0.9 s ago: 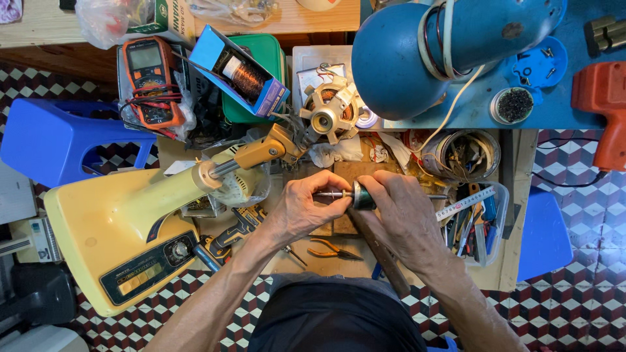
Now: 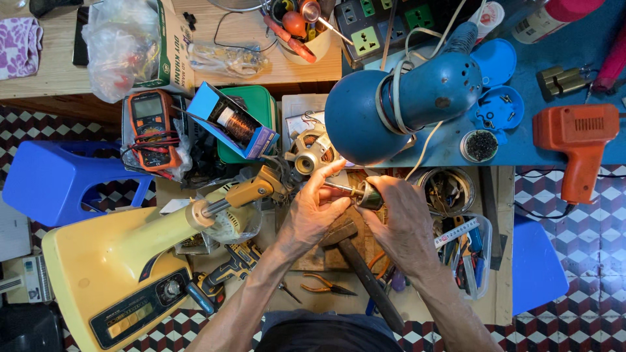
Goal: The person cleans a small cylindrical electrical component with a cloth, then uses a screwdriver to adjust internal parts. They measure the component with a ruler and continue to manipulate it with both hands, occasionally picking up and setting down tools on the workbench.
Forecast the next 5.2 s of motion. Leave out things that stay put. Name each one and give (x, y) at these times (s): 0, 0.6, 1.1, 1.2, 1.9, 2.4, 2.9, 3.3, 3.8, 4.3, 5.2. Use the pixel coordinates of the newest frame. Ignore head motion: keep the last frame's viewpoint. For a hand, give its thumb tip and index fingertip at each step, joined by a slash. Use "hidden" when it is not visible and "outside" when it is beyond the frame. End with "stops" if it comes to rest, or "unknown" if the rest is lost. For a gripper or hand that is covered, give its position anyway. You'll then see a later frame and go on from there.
cylindrical metal motor rotor with shaft: (370, 197) (383, 194) (387, 199) (387, 199) (386, 200) (386, 201) (393, 200) (390, 201) (386, 200) (385, 202) (393, 201)
left hand: (346, 201)/(341, 162) (359, 202)/(345, 165) (357, 201)/(359, 181) (360, 199)/(361, 180) (368, 192)/(372, 176) (365, 189)/(370, 176) (378, 203)/(364, 161) (374, 201)/(361, 161) (366, 195)/(356, 166) (377, 275)/(370, 264) (391, 222)/(385, 203)
right hand: (361, 212)/(372, 181) (372, 211)/(385, 184) (370, 213)/(392, 190) (368, 215)/(391, 191) (384, 203)/(391, 195) (401, 188)/(379, 198) (413, 184)/(377, 191) (410, 189)/(379, 195) (411, 192)/(383, 191) (404, 203)/(392, 194) (416, 201)/(383, 198)

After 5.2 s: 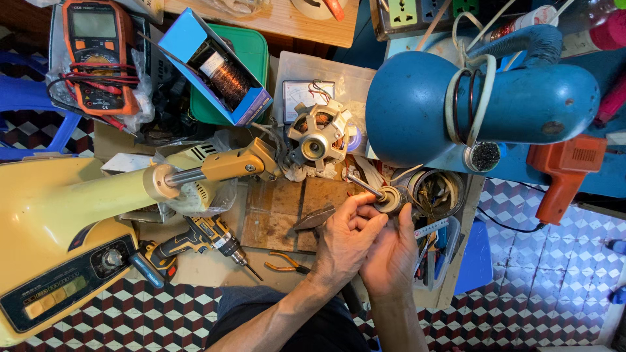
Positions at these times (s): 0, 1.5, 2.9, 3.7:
cylindrical metal motor rotor with shaft: (387, 199) (384, 204) (344, 220) (342, 243)
left hand: (382, 221)/(377, 200) (373, 216)/(380, 205) (330, 222)/(340, 217) (334, 256)/(340, 231)
right hand: (411, 205)/(377, 195) (409, 216)/(387, 202) (368, 237)/(369, 214) (369, 253)/(369, 235)

